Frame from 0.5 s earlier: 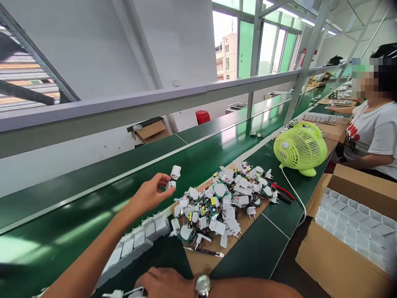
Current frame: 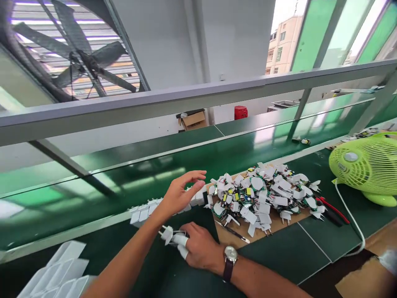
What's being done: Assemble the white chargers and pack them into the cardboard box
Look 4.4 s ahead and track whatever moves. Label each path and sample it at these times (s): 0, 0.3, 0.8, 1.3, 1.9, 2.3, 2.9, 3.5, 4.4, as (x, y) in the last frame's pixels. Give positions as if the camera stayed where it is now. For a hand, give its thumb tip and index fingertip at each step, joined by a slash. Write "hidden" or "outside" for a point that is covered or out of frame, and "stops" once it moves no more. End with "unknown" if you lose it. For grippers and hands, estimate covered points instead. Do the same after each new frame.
white charger: (172, 237) (177, 231) (172, 233) (173, 236) (174, 236) (175, 233) (180, 236) (179, 237) (130, 240)
left hand: (202, 185)/(204, 182) (151, 229)/(162, 209) (166, 252)/(156, 218) (176, 248)/(155, 227) (176, 247)/(159, 226) (178, 247)/(167, 218) (177, 246)/(179, 244) (176, 235)/(176, 238) (129, 244)/(129, 243)
right hand: (182, 248)/(177, 243) (185, 236)/(172, 233) (181, 237)/(169, 233) (175, 229)/(172, 232) (177, 229)/(173, 229) (178, 240)/(181, 221) (179, 251)/(176, 226) (178, 253)/(177, 234) (181, 252)/(177, 228)

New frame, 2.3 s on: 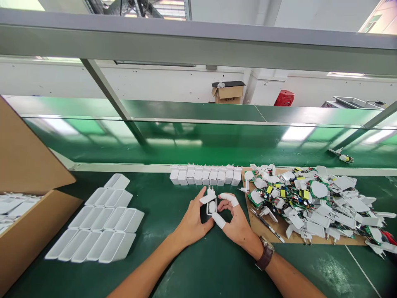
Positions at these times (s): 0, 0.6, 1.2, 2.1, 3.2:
white charger: (211, 204) (216, 209) (216, 209) (172, 193) (167, 175)
left hand: (212, 216)/(206, 187) (216, 218)/(219, 217) (216, 208)/(216, 211) (172, 198)/(171, 196) (111, 184)/(109, 182)
right hand: (215, 212)/(220, 196) (213, 220)/(213, 198) (212, 223)/(214, 205) (213, 222)/(212, 199) (215, 216)/(211, 199)

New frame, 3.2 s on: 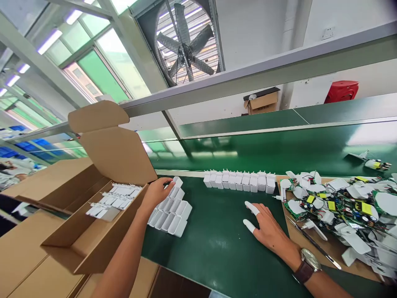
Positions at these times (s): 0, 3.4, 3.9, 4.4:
circuit board with white plug: (372, 163) (359, 145) hidden hidden
right hand: (248, 219)/(244, 203) (364, 157)/(355, 150) outside outside/(389, 192)

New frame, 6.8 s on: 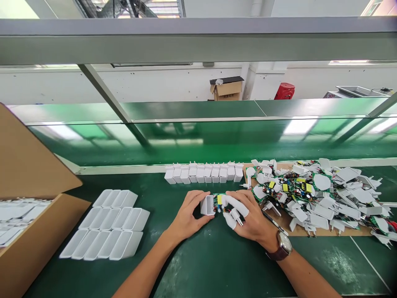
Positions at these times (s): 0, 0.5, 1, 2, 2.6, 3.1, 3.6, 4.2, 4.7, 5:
white charger shell: (207, 205) (207, 206) (207, 206) (208, 206) (208, 206) (218, 208) (214, 203) (211, 208) (213, 203) (212, 205)
left hand: (212, 214)/(211, 195) (210, 212)/(212, 195) (210, 211)/(213, 195) (211, 211)/(213, 195) (211, 211)/(213, 195) (213, 217)/(215, 201) (208, 208)/(199, 181) (214, 220)/(194, 182) (204, 205)/(205, 200) (202, 205)/(207, 204)
right hand: (231, 209)/(225, 196) (230, 217)/(221, 199) (231, 219)/(221, 200) (228, 218)/(220, 200) (229, 219)/(219, 201) (223, 216)/(221, 199) (217, 212)/(206, 202) (221, 213)/(209, 205) (216, 213)/(209, 205) (216, 214)/(207, 206)

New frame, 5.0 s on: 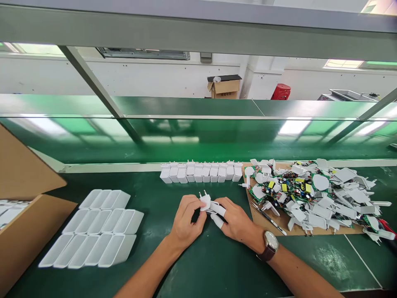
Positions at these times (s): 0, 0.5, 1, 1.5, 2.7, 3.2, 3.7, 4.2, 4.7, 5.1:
white charger shell: (211, 206) (213, 205) (215, 210) (217, 211) (214, 213) (147, 180) (156, 177) stops
white charger shell: (122, 200) (122, 200) (122, 200) (122, 200) (122, 200) (122, 200) (122, 200) (122, 200) (121, 200) (128, 190)
row of white charger shells: (100, 199) (100, 199) (100, 199) (100, 199) (100, 199) (100, 199) (100, 199) (100, 199) (102, 199) (112, 188)
left hand: (201, 206)/(206, 206) (214, 219)/(206, 196) (216, 221)/(210, 198) (217, 219)/(220, 212) (215, 225)/(215, 223) (154, 184)/(141, 180) (144, 178)/(140, 172) (112, 195)/(103, 203) (126, 193)/(109, 192) (127, 188)/(119, 183)
right hand: (215, 215)/(206, 208) (217, 207)/(211, 201) (219, 203)/(212, 206) (215, 221)/(216, 190) (211, 231)/(212, 193) (216, 221)/(212, 198) (217, 218)/(212, 198) stops

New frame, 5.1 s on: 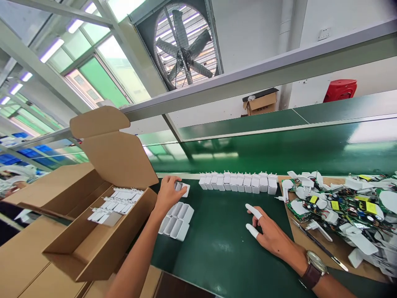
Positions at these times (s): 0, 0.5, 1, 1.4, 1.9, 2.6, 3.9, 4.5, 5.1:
white charger shell: (185, 190) (205, 216) (205, 217) (243, 214) (241, 217) (238, 211) (240, 215) stops
row of white charger shells: (177, 187) (197, 214) (192, 213) stops
circuit board with yellow transformer: hidden hidden hidden hidden (329, 214) (255, 214) (258, 208) (250, 214) (251, 215)
left hand: (186, 188)/(182, 184) (206, 211)/(202, 206) (206, 223)/(202, 223) (246, 222)/(242, 225) (247, 226)/(244, 220) (242, 220)/(241, 201) (247, 226)/(244, 207) (243, 217)/(242, 204) (244, 218)/(243, 205)
right hand: (251, 224)/(245, 205) (251, 224)/(246, 206) (250, 227)/(245, 207) (269, 221)/(261, 208) (331, 217)/(317, 205) (268, 228)/(255, 202) (262, 218)/(260, 197) (257, 226)/(249, 204) (257, 226)/(250, 203)

